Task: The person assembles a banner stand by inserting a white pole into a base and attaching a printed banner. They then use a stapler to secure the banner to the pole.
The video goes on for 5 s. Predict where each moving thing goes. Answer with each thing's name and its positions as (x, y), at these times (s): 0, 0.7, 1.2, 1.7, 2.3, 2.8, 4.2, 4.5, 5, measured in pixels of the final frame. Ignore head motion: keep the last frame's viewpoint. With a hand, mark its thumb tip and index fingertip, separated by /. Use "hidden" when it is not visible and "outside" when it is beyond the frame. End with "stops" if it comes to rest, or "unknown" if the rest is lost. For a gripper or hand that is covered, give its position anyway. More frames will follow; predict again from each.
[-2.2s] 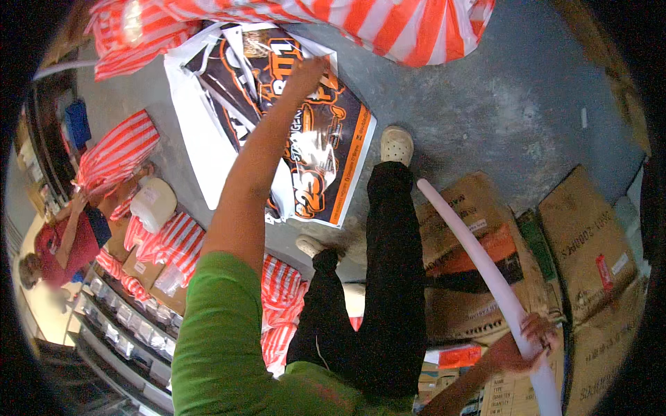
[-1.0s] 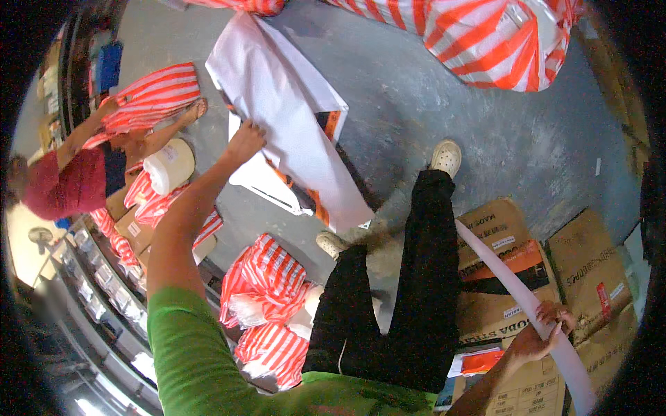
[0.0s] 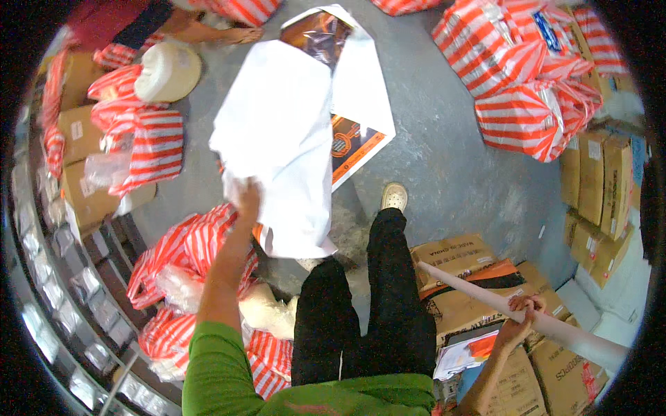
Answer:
rolled white banner: (520, 313) (602, 214) (620, 236) (617, 221) (629, 275) (619, 315) hidden hidden hidden
loose printed banner with white back: (279, 146) (355, 177) stops
red and white striped bag: (237, 8) (237, 8) (240, 9) outside (383, 16) (482, 84) (491, 133) (488, 96) (504, 67)
left hand: (256, 190)/(254, 178) (218, 53)/(200, 59) outside outside outside (516, 43)/(507, 44) (474, 39)/(480, 43) outside outside/(539, 4)
right hand: (529, 304)/(532, 300) (577, 213)/(580, 207) (607, 227)/(606, 228) (597, 207)/(596, 207) (629, 256)/(624, 257) (625, 309)/(623, 309) unknown

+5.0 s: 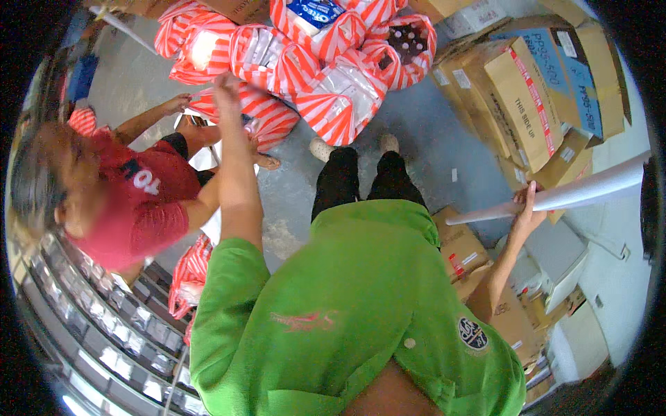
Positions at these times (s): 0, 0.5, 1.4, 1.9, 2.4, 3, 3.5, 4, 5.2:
rolled white banner: (531, 205) (574, 126) (501, 125) (288, 267) (336, 348) (279, 266) (304, 290) (232, 318) (167, 339)
left hand: (219, 76)/(225, 74) (456, 166)/(469, 116) (351, 236)/(337, 229) (335, 263)/(321, 258) (332, 255)/(323, 260) (301, 262)/(289, 271) (328, 268)/(311, 273) (316, 284)/(304, 281) (239, 338)/(233, 332)
right hand: (533, 183)/(529, 183) (577, 111)/(573, 113) (566, 289)/(524, 287) outside/(306, 413) unknown

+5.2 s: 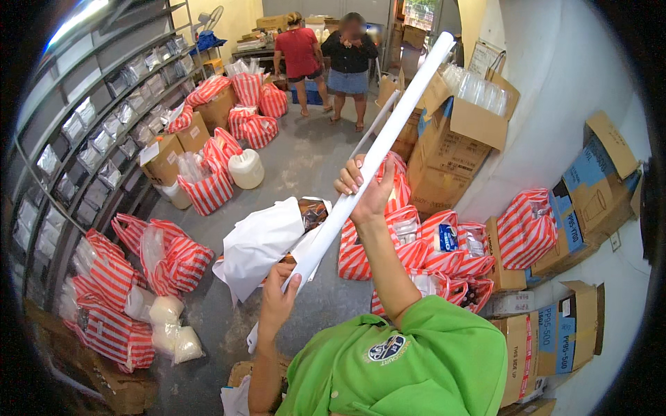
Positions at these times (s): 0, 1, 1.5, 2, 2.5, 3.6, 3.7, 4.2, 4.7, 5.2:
rolled white banner: (359, 182) (356, 187) (367, 188) (368, 170) (388, 189) (451, 179) (456, 186) (445, 227) (411, 238) (370, 187)
left hand: (298, 276)/(293, 270) (332, 266)/(325, 262) (328, 263)/(321, 249) (336, 236)/(337, 237) (339, 257)/(342, 261) (330, 260)/(321, 249) (329, 264)/(322, 254) (306, 269)/(306, 270) (271, 272)/(268, 271) (208, 225)/(206, 224)
right hand: (386, 155)/(363, 168) (396, 113)/(385, 114) (392, 116)/(392, 128) (423, 98)/(415, 85) (447, 125)/(443, 120) (579, 78)/(576, 87) (586, 84)/(583, 93) (565, 163)/(563, 172) (534, 183)/(531, 191) (532, 147)/(527, 152)

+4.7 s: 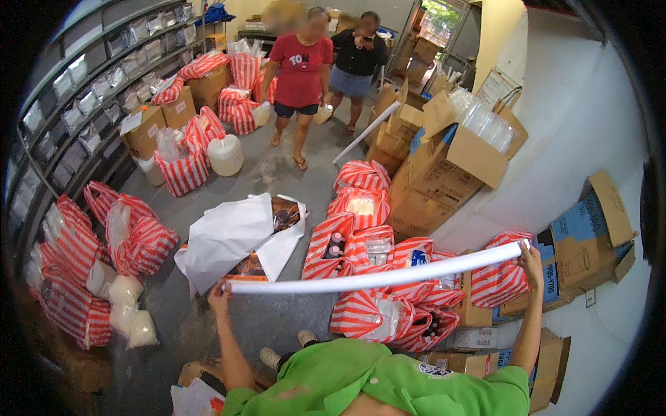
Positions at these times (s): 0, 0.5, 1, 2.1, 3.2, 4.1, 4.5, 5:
rolled white banner: (380, 279) (344, 224) (342, 222) (321, 231) (256, 203) (272, 200) (305, 154) (313, 186)
left hand: (228, 283)/(225, 281) (164, 232)/(162, 229) (134, 248)/(131, 239) (122, 289)/(121, 285) (164, 301)/(161, 296) (274, 228)/(271, 207) (303, 237)/(291, 215) (301, 259)/(305, 237)
right hand: (524, 240)/(518, 247) (530, 201)/(523, 204) (502, 198)/(495, 199) (484, 163)/(479, 152) (445, 31)/(438, 26) outside outside outside

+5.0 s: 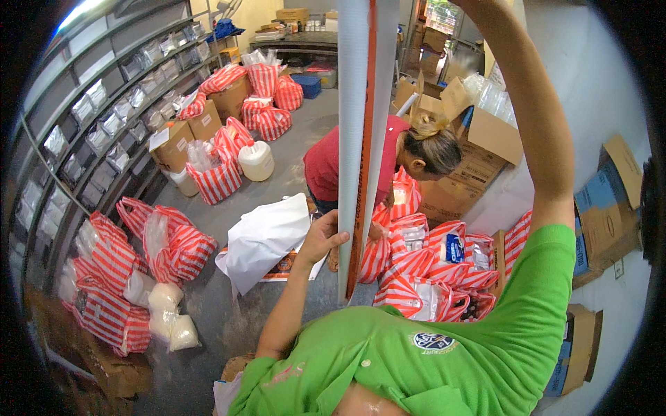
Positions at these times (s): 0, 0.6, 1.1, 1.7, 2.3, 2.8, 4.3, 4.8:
rolled white banner: (359, 156) (339, 195) (290, 220) (261, 234) (274, 231) (334, 225) (555, 300) (555, 277)
left hand: (348, 233)/(350, 214) (324, 236)/(322, 216) (296, 246)/(282, 243) (260, 270)/(244, 262) (274, 263)/(258, 252) (328, 250)/(316, 235) unknown
right hand: outside outside (287, 238)/(304, 216) (253, 240)/(260, 216) (266, 231)/(273, 208) (313, 221)/(312, 218) unknown

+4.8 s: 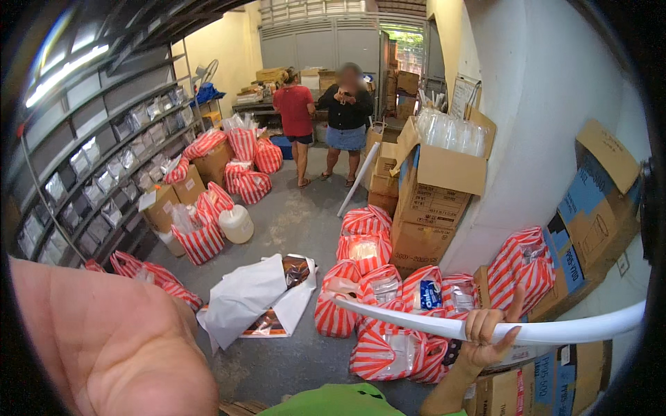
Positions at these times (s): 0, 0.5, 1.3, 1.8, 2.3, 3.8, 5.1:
rolled white banner: (489, 332) (482, 362) (342, 361) (345, 375) (301, 376) (253, 347) (334, 361)
orange tape dispenser: hidden hidden outside outside outside (221, 321) (335, 351)
right hand: (519, 331)/(524, 281) (481, 347)/(489, 336) (337, 369)/(338, 373) (351, 378)/(360, 378) (297, 388)/(306, 381) (272, 380)/(281, 388) (363, 412)/(366, 408)

